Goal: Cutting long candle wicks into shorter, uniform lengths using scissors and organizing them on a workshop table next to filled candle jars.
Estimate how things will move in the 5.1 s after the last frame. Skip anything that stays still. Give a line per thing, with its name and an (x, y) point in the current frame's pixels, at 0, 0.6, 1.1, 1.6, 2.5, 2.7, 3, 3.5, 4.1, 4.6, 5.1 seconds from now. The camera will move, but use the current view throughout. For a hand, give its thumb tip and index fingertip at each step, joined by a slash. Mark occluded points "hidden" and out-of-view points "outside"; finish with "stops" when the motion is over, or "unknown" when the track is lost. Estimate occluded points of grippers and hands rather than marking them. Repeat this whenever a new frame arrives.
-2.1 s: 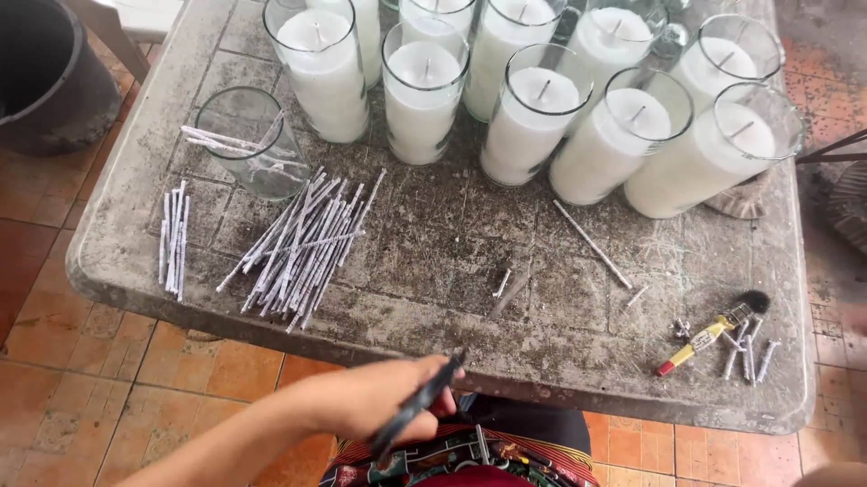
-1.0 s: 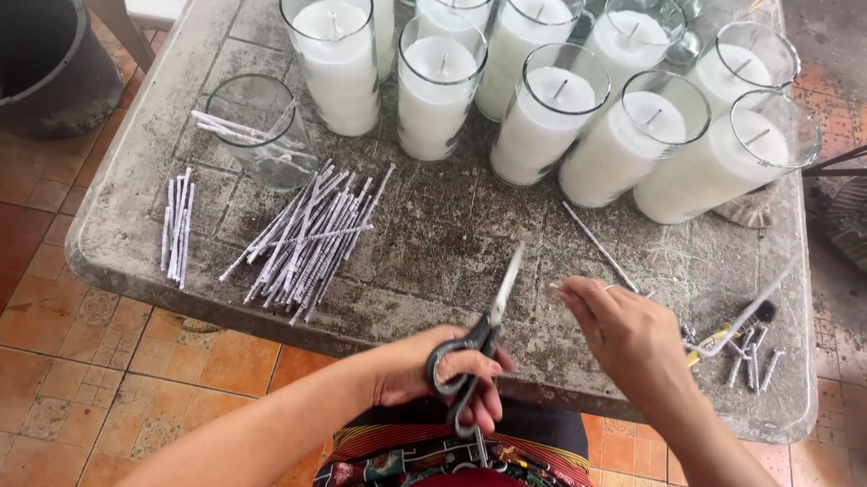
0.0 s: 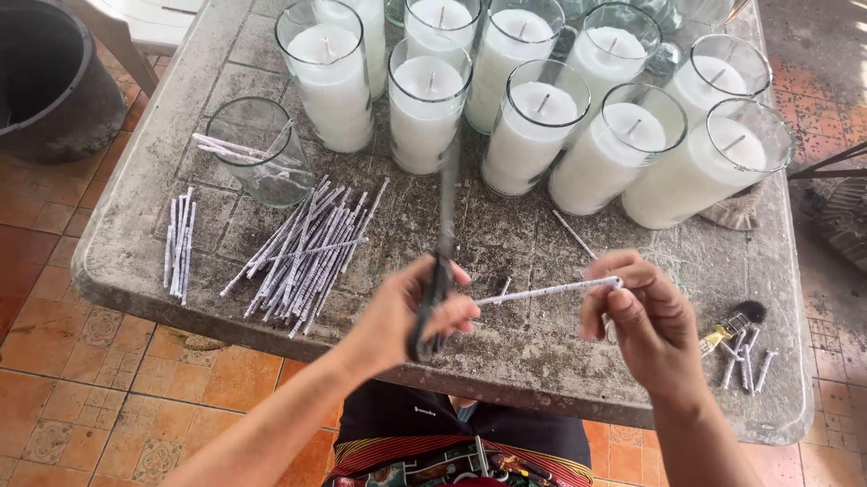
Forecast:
black-handled scissors: (443, 257) (504, 364) (518, 345) (440, 272) stops
long white wick: (549, 289) (547, 277) (542, 305) (559, 312) (489, 289) (368, 207) hidden hidden hidden hidden hidden
short wick offcut: (505, 287) (505, 287) (505, 287) (505, 287) (505, 287) (505, 287) (505, 287) (505, 287) (536, 289) hidden hidden
short wick offcut: (636, 303) (636, 303) (636, 303) (636, 303) (636, 303) (636, 303) (636, 303) (636, 303) (636, 303) (631, 284) (723, 307)
left hand: (465, 306)/(463, 288) (464, 429)/(504, 396) (492, 405)/(524, 382) (430, 324)/(412, 289) (491, 333)/(479, 280) (352, 268)/(352, 236) (312, 271)/(274, 230) (372, 266)/(364, 231) (507, 313)/(537, 268) (612, 311)/(626, 292) (681, 367)/(714, 316)
right hand: (619, 296)/(610, 294) (592, 288)/(584, 298) (568, 304)/(542, 306) (567, 271)/(552, 296) (501, 284)/(483, 292) (489, 287)/(483, 250) (429, 428)/(413, 423) (412, 422)/(422, 406) (445, 434)/(442, 419) (743, 356)/(755, 349) (716, 378)/(797, 333)

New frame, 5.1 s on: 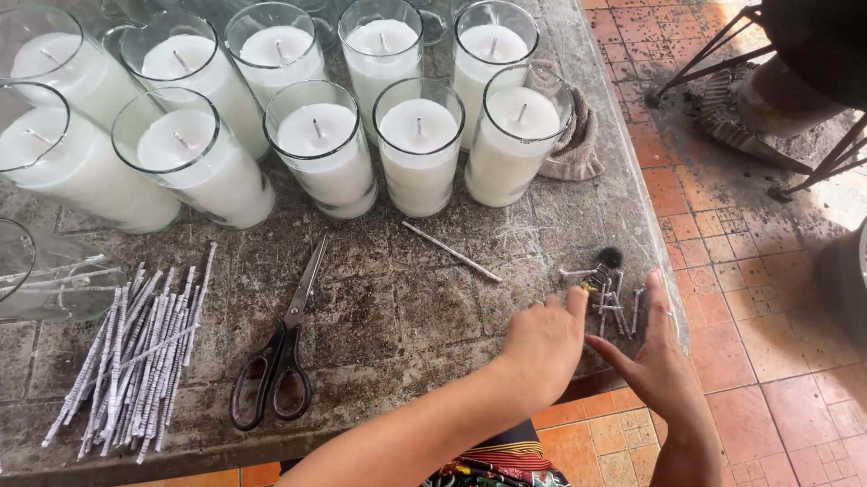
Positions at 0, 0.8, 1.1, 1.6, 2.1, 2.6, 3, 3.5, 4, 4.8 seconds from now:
black-handled scissors: (289, 327) (289, 327) (289, 327) (289, 327) (271, 338) (377, 314) stops
yellow-handled brush: (591, 285) (567, 223) stops
large bundle of white wicks: (138, 358) (138, 358) (138, 358) (138, 358) (149, 349) (174, 320) (192, 347) (243, 324) (269, 314) (228, 337)
single white wick: (451, 252) (429, 243) (465, 302) (351, 337) hidden hidden hidden hidden hidden hidden
pile of short wick offcuts: (615, 306) (593, 292) (606, 292) stops
left hand: (557, 345)/(573, 284) (487, 268)/(495, 233) (424, 296)/(434, 293) (312, 368)/(334, 359) (85, 363)/(20, 354) (185, 359)/(87, 329) (178, 387)/(149, 332) (234, 373)/(182, 336) (287, 345)/(261, 300) (259, 403)/(158, 356)
right hand: (590, 345)/(650, 275) (567, 286)/(568, 281) (492, 317)/(492, 293) (372, 380)/(361, 373) (224, 456)/(196, 401) (347, 420)/(323, 370) (250, 437)/(245, 373) (152, 426)/(167, 316) (150, 399)/(138, 285) (228, 447)/(241, 355)

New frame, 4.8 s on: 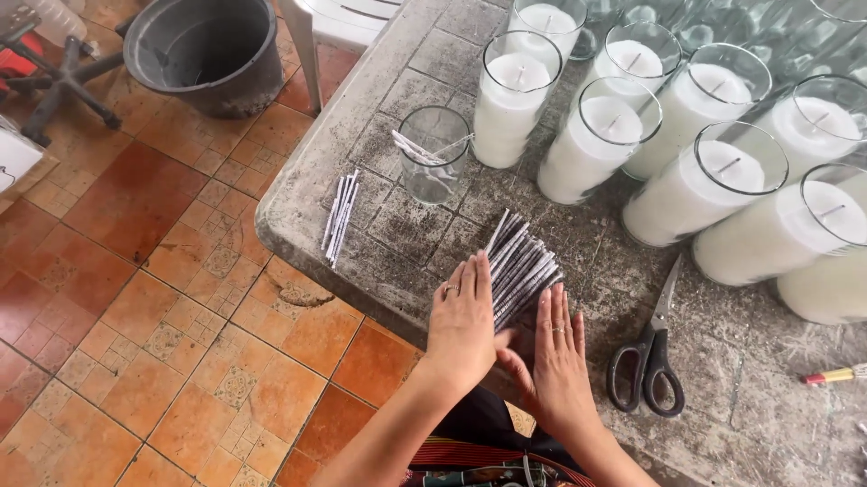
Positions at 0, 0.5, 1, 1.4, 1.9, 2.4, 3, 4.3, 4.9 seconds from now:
small bundle of white wicks: (340, 216) (342, 210) (386, 215) (386, 218) (395, 238) (786, 413) (774, 409) (754, 394) (754, 394)
single white wick: hidden hidden (410, 248) (413, 248) (425, 253) outside (805, 449) (771, 406) (779, 345)
left hand: (520, 334)/(482, 254) (343, 225)/(331, 211) (357, 247)/(350, 226) (361, 247)/(358, 232) (389, 273)/(377, 267) (769, 445)/(753, 417) (810, 440)/(805, 427) (799, 406)/(811, 395) (780, 351)/(794, 336)
right hand: (502, 351)/(546, 292) (496, 362)/(534, 294) (495, 359)/(529, 299) (438, 303)/(440, 258) (511, 306)/(510, 278) outside/(838, 438) (778, 461)/(770, 447) (741, 464)/(715, 444) (760, 454)/(728, 432)

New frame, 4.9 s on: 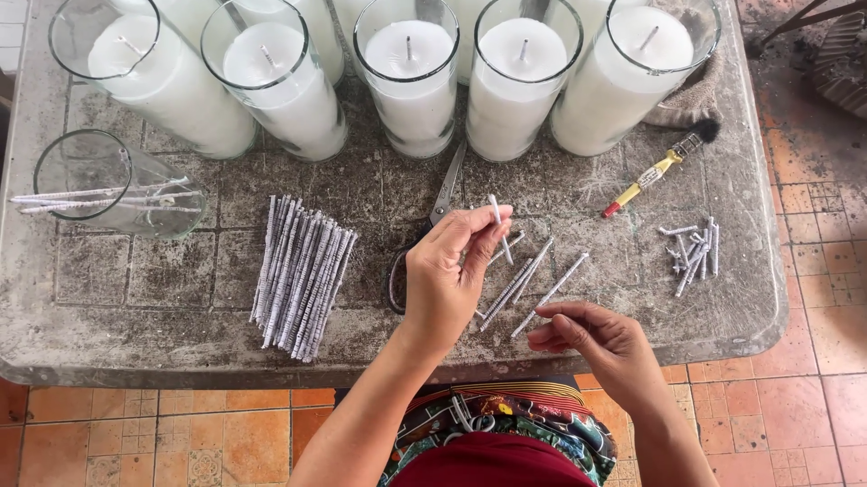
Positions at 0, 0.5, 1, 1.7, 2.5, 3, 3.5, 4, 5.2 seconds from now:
small bundle of white wicks: (511, 281) (511, 281) (511, 281) (511, 281) (511, 281) (511, 281) (511, 281) (511, 281) (540, 255)
single white wick: (500, 229) (506, 217) (501, 191) (523, 152) (682, 273) (575, 304) (575, 301) (608, 282) (624, 286)
single white wick: (550, 294) (550, 294) (550, 294) (550, 294) (569, 281) (544, 276) (568, 292) (606, 281) (620, 286)
left hand: (503, 234)/(507, 213) (502, 228)/(504, 212) (501, 200)/(505, 178) (530, 163)/(531, 137) (537, 296)/(547, 268) (546, 297)/(549, 281) (558, 320)/(559, 296) (582, 359)/(555, 342) (525, 280)/(513, 236)
right hand: (560, 321)/(537, 312) (558, 323)/(535, 316) (556, 326)/(533, 318) (566, 327)/(550, 312) (646, 284)/(637, 274) (574, 303)/(544, 269) (577, 298)/(544, 262) (612, 266)/(581, 247) (619, 281)/(601, 260)

